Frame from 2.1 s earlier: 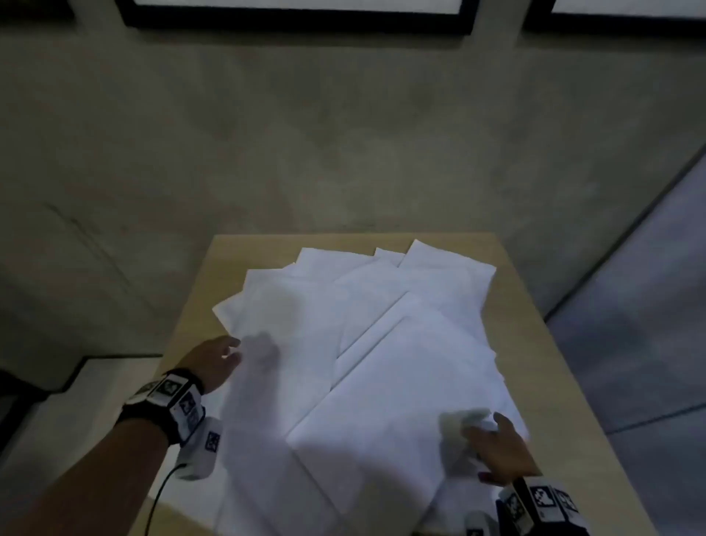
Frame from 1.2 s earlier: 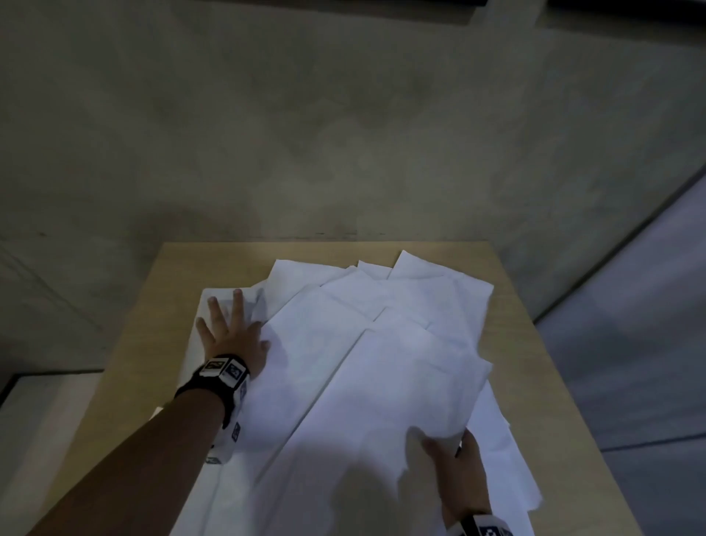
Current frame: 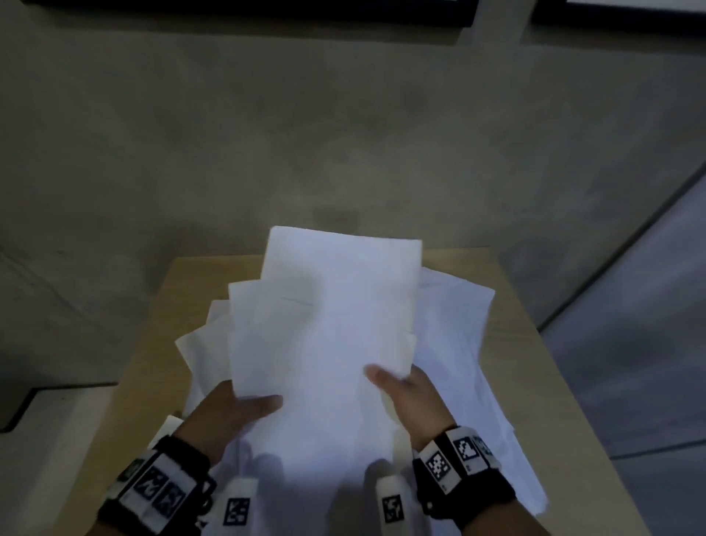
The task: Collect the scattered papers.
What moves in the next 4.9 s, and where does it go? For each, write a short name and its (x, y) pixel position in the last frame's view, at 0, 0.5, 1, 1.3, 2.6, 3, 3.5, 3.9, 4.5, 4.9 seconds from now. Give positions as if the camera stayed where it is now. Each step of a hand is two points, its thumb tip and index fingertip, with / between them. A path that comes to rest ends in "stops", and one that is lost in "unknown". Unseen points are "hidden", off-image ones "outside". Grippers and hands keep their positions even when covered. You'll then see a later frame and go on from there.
stack of white paper sheets: (325, 376) (222, 417) (212, 426) (235, 438) (322, 416) (333, 408) (342, 382) (346, 336) (356, 367) (347, 374)
left hand: (291, 403)/(288, 381) (167, 457)/(174, 441) (155, 485)/(148, 428) (181, 471)/(176, 456) unknown
right hand: (368, 369)/(363, 364) (427, 375)/(457, 346) (436, 373)/(451, 364) (495, 332)/(500, 343) (396, 458)/(399, 410) (439, 473)/(423, 445) (439, 408)/(450, 404) (428, 401)/(433, 407) (451, 436)/(443, 419) (441, 425)/(438, 423)

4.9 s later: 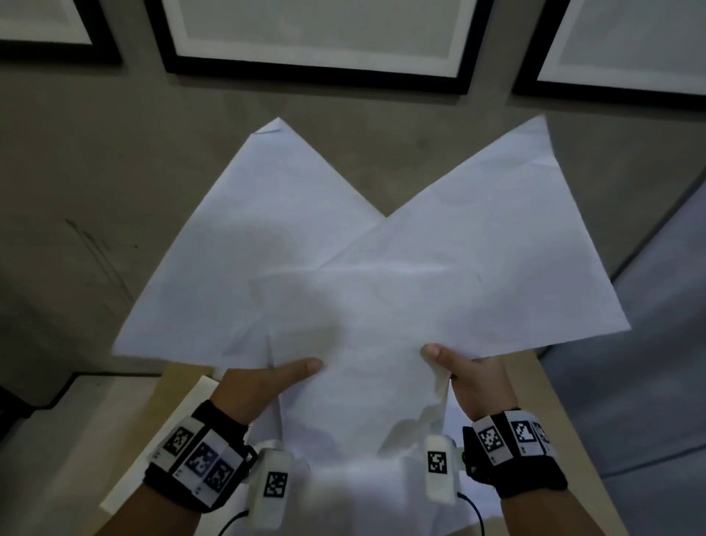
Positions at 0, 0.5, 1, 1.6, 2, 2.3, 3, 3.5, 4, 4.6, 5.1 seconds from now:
stack of white paper sheets: (364, 320) (359, 355) (349, 331) (332, 349) (317, 391) (269, 335) (343, 320) (359, 314) (363, 345) (377, 333) (376, 339)
left hand: (323, 369)/(317, 352) (313, 386)/(297, 373) (305, 387)/(290, 404) (307, 396)/(295, 376) (281, 410)/(277, 375) (172, 322)/(216, 319) (255, 307)/(272, 303) (303, 314)/(307, 301) (220, 258)/(273, 236) (312, 321)/(316, 279) unknown
right hand: (426, 351)/(425, 355) (456, 336)/(444, 324) (493, 195)/(492, 161) (358, 244)/(360, 227) (474, 161)/(489, 176) (540, 246)/(552, 235) (432, 293)/(432, 285) (403, 329)/(414, 301) (428, 357)/(429, 340) (445, 331)/(429, 325) unknown

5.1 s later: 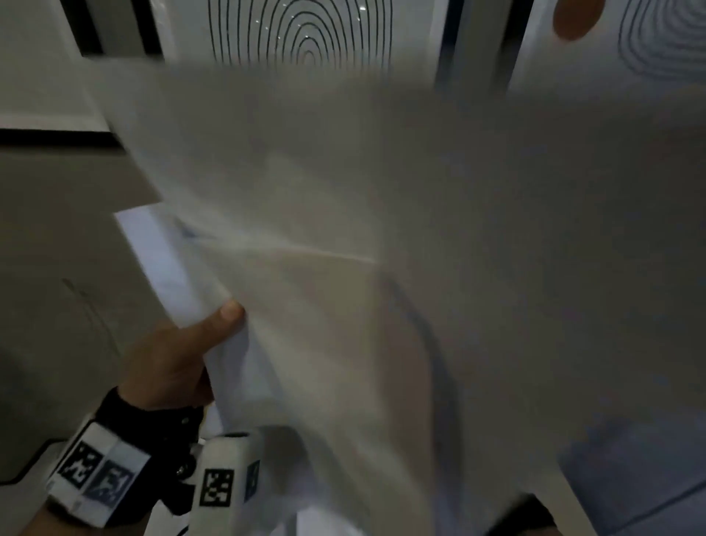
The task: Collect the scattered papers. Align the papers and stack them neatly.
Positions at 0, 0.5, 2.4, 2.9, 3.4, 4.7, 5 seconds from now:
stack of white paper sheets: (355, 385) (355, 389) hidden hidden outside (153, 501) (174, 496)

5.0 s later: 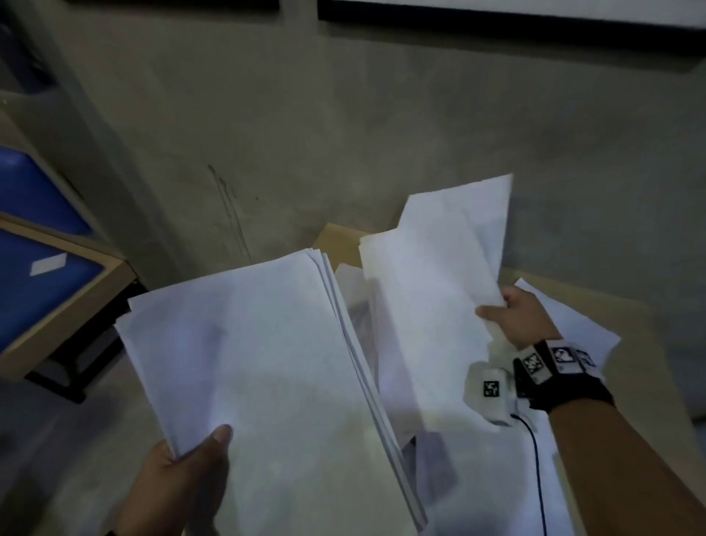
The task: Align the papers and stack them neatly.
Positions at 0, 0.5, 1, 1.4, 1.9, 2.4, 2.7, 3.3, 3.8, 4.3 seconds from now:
stack of white paper sheets: (276, 409) (340, 439) (414, 462) (430, 410) (461, 406) (468, 394) (425, 375) (408, 411) (443, 357) (460, 383)
left hand: (227, 428)/(218, 446) (293, 429)/(275, 449) (342, 454)/(356, 410) (339, 396)/(356, 382) (358, 463)/(387, 432) (380, 468)/(383, 416) (361, 410)/(354, 397) (337, 374)/(362, 375) (388, 373)/(376, 352) (379, 332)/(366, 309)
right hand: (478, 307)/(477, 295) outside (606, 314)/(602, 288) (575, 370)/(542, 331) (561, 343)/(554, 326) (633, 310)/(637, 327) (618, 348)/(621, 316) (488, 412)/(477, 415) (502, 403)/(532, 420) (569, 378)/(584, 361)

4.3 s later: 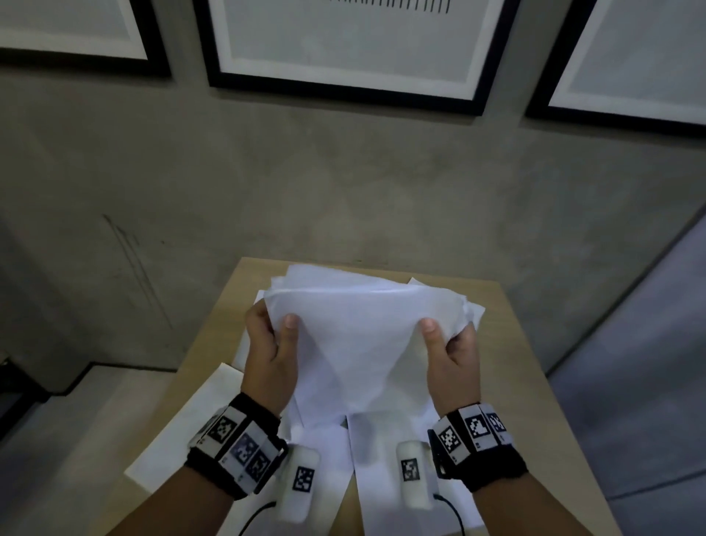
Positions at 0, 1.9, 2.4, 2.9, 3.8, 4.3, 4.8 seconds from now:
stack of white paper sheets: (359, 343) (448, 344) hidden hidden (463, 348) (441, 350) (351, 367)
left hand: (293, 316)/(281, 304) (211, 328)/(207, 327) unknown
right hand: (426, 321)/(434, 308) (479, 382)/(478, 389) unknown

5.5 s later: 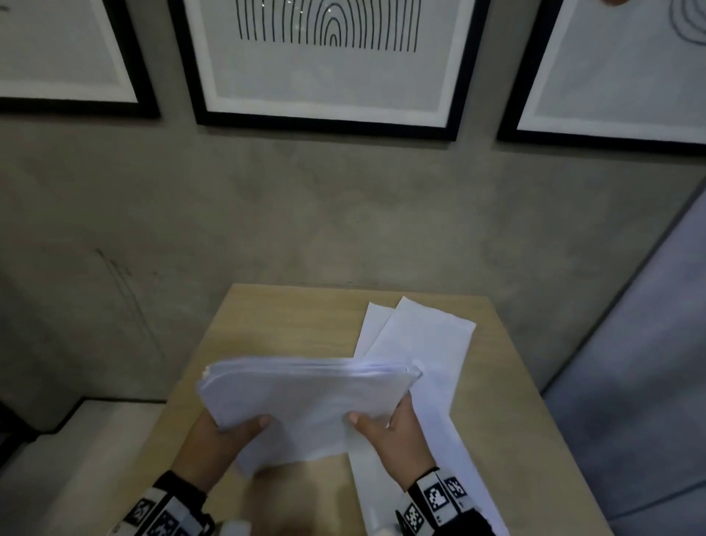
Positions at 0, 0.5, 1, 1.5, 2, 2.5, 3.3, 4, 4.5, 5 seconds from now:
stack of white paper sheets: (309, 409) (298, 399) (258, 398) (257, 383) (261, 387) (254, 410) (322, 400) (343, 364) (332, 382) (336, 386)
left hand: (277, 419)/(260, 393) (260, 394)/(249, 404) (213, 412)/(207, 403) (226, 410)/(211, 384) (233, 403)/(221, 397) (211, 457)/(190, 470) (268, 409)/(285, 405) (309, 381)/(301, 358) (319, 375)/(303, 340) (301, 390)/(302, 373)
right hand: (349, 417)/(373, 377) (409, 415)/(420, 394) (441, 430)/(453, 434) (410, 383)/(448, 388) (407, 393)/(425, 400) (407, 398)/(418, 394) (369, 384)/(375, 352) (389, 386)/(397, 362) (318, 364)/(334, 302) (333, 363)/(312, 320)

